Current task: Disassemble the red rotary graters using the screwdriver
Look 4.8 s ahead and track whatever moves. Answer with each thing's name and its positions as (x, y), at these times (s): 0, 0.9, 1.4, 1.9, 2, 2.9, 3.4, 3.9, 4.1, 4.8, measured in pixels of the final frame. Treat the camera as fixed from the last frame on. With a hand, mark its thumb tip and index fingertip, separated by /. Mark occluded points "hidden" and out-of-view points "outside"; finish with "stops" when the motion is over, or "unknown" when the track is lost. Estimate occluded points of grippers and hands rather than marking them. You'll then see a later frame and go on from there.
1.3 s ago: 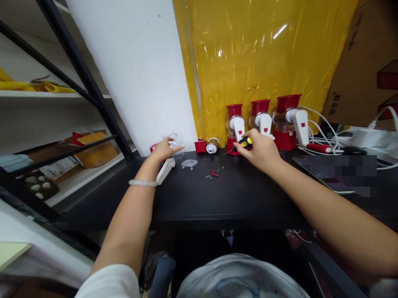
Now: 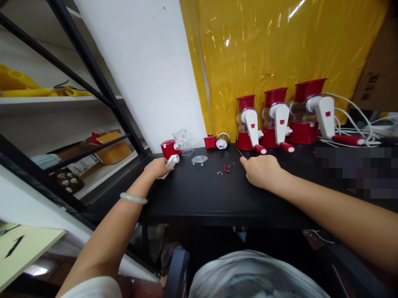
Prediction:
black and yellow screwdriver: (241, 154) (242, 155) (241, 154) (240, 153) (240, 153) (240, 154) (240, 154) (240, 154) (239, 153) (234, 170)
clear plastic disc: (199, 160) (202, 158) (190, 159) (191, 163) (191, 163) (188, 159) (189, 159) (189, 159) (190, 158) (189, 156)
white crank with red grip: (170, 165) (149, 174) stops
left hand: (173, 169)/(168, 166) (197, 162)/(201, 160) (186, 156)/(184, 151) (186, 162)/(186, 164) (184, 162)/(184, 165) (188, 156)/(184, 157) (189, 162)/(187, 162) (188, 161)/(186, 162) (190, 160)/(188, 160) (193, 159)/(192, 157)
right hand: (250, 170)/(245, 165) (241, 171)/(243, 164) (239, 171)/(243, 164) (239, 171)/(244, 165) (239, 172)/(244, 165) (239, 172)/(244, 164) (239, 172)/(244, 164) (239, 172)/(244, 164) (239, 168)/(244, 162) (240, 105)/(252, 87)

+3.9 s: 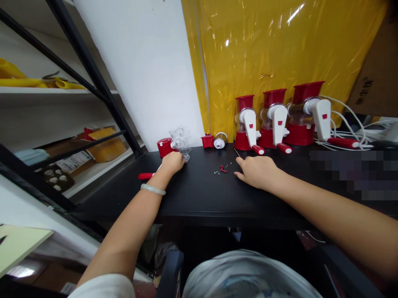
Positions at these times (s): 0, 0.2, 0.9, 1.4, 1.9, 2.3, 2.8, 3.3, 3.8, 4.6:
black and yellow screwdriver: (238, 154) (237, 153) (231, 169) stops
red grater base with white knob: (243, 142) (243, 142) (243, 142) (240, 140) (248, 135) (220, 138) (203, 153) stops
red food pusher: (244, 102) (244, 102) (244, 102) (242, 100) (244, 82) (214, 80) (201, 110) (200, 111) (200, 113) (199, 101)
white crank with red grip: (251, 130) (251, 130) (251, 130) (248, 131) (232, 124) (201, 126) (187, 130) stops
clear plastic grater housing: (239, 119) (239, 119) (239, 119) (237, 120) (249, 111) (218, 112) (204, 130) stops
perforated metal grater drum: hidden hidden hidden hidden (250, 105) (218, 109) (206, 128) stops
left hand: (185, 161)/(183, 161) (187, 159)/(184, 159) (190, 158)/(189, 156) (195, 158)/(194, 157) (197, 147)/(199, 146) (213, 129)/(202, 118) (198, 139)/(192, 124) (198, 139)/(192, 127) (200, 134)/(191, 124) (200, 136)/(191, 125)
right hand: (236, 172)/(241, 164) (236, 168)/(241, 162) (238, 104)/(251, 87) (236, 108)/(242, 99) (232, 87)/(249, 78) (203, 83)/(225, 74) (192, 108)/(208, 104) (190, 110)/(208, 108) (201, 105)/(204, 107) (205, 98)/(202, 99)

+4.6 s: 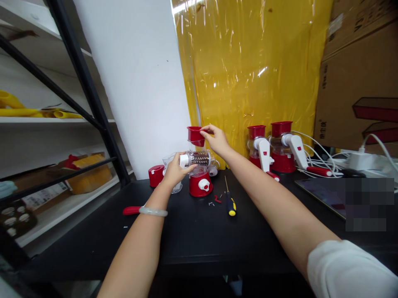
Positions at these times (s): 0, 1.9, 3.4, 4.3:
red grater base with white knob: (201, 185) (192, 190) stops
red food pusher: (197, 136) (203, 160) (203, 169) (203, 171)
white crank with red grip: (183, 161) (165, 182) stops
clear plastic grater housing: (198, 158) (185, 160) stops
perforated metal grater drum: (199, 158) (186, 162) stops
left hand: (196, 165)/(187, 155) (176, 159)/(173, 165) (173, 159)/(171, 169) (174, 159)/(172, 168)
right hand: (201, 132)/(198, 132) (207, 157)/(198, 148) (202, 178)/(203, 166) (204, 174)/(205, 168)

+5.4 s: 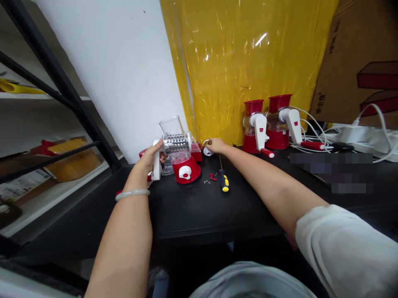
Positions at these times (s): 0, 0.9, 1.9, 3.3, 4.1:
red grater base with white knob: (187, 171) (186, 171) (187, 171) (187, 163) (182, 166)
white crank with red grip: (157, 164) (157, 164) (157, 164) (151, 161) (143, 179)
clear plastic grater housing: (175, 140) (176, 139) (177, 139) (174, 129) (179, 128)
perforated metal grater drum: (177, 142) (177, 142) (178, 143) (175, 132) (180, 130)
left hand: (163, 139)/(161, 151) (164, 138)/(163, 150) (164, 138)/(164, 150) (158, 130)/(160, 139) (162, 121)/(162, 122)
right hand: (206, 146)/(207, 145) (207, 150)/(208, 145) (205, 128)/(207, 130) (179, 143)/(178, 137) (180, 142)/(181, 136)

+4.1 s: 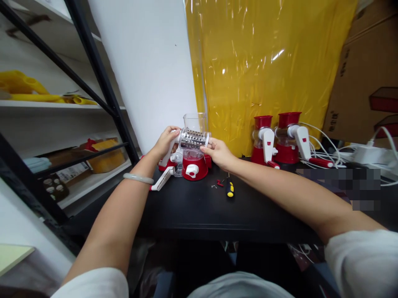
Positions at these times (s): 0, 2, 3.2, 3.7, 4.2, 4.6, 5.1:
red grater base with white knob: (195, 169) (202, 176) stops
white crank with red grip: (164, 175) hidden (180, 190) stops
clear plastic grater housing: (195, 137) (201, 147) stops
perforated metal grater drum: (195, 138) (214, 152) (231, 156) stops
right hand: (195, 149)/(196, 143) (217, 147)/(219, 148) (229, 147)/(233, 146) (229, 160)/(227, 152) (227, 156)/(228, 150) (226, 154)/(228, 148) (199, 138)/(201, 124)

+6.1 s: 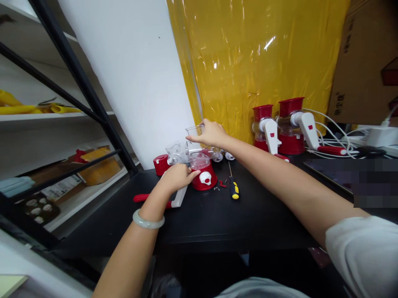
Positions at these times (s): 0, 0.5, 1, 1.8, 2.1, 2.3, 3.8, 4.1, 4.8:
red grater base with white knob: (204, 177) (205, 177) (205, 177) (204, 175) (205, 175) (204, 175) (204, 173) (205, 173) (147, 170)
clear plastic grater housing: (197, 147) (196, 147) (197, 148) (245, 146) (246, 149) (246, 152) (249, 150) (247, 149) (246, 148)
left hand: (200, 170)/(190, 184) (201, 171)/(189, 183) (200, 172)/(190, 179) (204, 173)/(193, 154) (202, 171)/(193, 154) (200, 168)/(199, 155) (210, 178)/(203, 159) (209, 175)/(204, 159) (150, 168)/(141, 160)
right hand: (186, 138)/(200, 126) (190, 137)/(195, 128) (189, 137)/(194, 136) (237, 139)/(234, 127) (240, 143)/(238, 132) (241, 143)/(240, 133) (243, 145)/(243, 134) (248, 143)/(241, 134) (249, 140)/(239, 135)

